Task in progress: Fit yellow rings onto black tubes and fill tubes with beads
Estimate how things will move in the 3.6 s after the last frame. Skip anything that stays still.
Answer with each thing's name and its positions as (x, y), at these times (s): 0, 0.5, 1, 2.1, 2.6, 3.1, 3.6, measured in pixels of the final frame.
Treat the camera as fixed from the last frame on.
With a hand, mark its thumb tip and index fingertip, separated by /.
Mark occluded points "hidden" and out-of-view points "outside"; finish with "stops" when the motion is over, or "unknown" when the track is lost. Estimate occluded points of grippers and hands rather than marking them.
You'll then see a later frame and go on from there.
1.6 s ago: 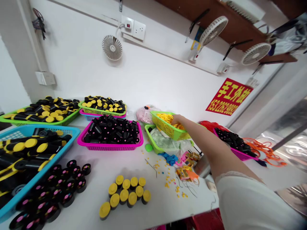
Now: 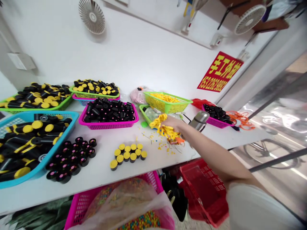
bunch of yellow rings: (164, 127) (162, 139) (160, 144) stops
black tube: hidden hidden hidden (52, 189) (126, 188) (125, 201) (121, 200)
yellow ring with cap: hidden hidden hidden (140, 133) (125, 185) (124, 199) (120, 193)
right hand: (159, 126)/(157, 124) (157, 135)/(158, 128) (158, 135)/(157, 134) (137, 135)/(139, 134) (137, 182)/(129, 195) (132, 209)/(124, 211) (126, 199)/(116, 193)

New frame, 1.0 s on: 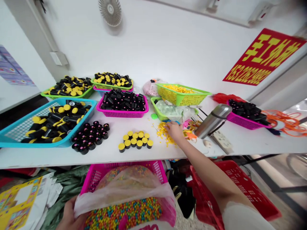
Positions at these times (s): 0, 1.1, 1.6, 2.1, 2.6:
black tube: hidden (75, 156) (126, 162) (125, 173) (123, 173)
yellow ring with cap: hidden (147, 122) (124, 158) (124, 171) (123, 168)
left hand: (86, 204)/(81, 198) (84, 155)/(72, 152) (132, 167)/(126, 160) (119, 173)/(123, 169) (121, 162)/(122, 159)
right hand: (166, 126)/(166, 126) (144, 124)/(147, 123) (136, 159)/(125, 164) (130, 180)/(122, 179) (128, 175)/(119, 166)

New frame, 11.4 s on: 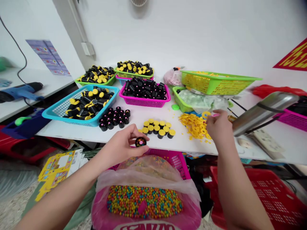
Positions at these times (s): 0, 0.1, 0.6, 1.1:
black tube: (141, 142) (148, 138) (148, 147) (150, 157)
yellow ring with cap: (206, 115) (188, 116) (148, 145) (150, 152)
left hand: (149, 147)/(138, 140) (156, 144)/(147, 137) (145, 144)/(147, 141) (149, 143)/(151, 142)
right hand: (207, 117)/(210, 111) (194, 116)/(192, 114) (154, 143)/(153, 145) (155, 159)/(148, 149)

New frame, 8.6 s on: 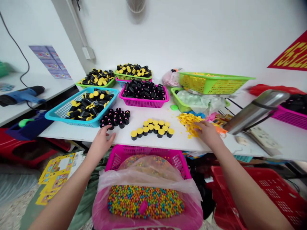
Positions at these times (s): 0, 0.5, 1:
black tube: (110, 127) (108, 126) (119, 136)
left hand: (115, 133)/(111, 126) (112, 127)/(108, 123) (122, 139)/(119, 136)
right hand: (196, 127)/(194, 124) (193, 126)/(191, 125) (189, 128)/(187, 118)

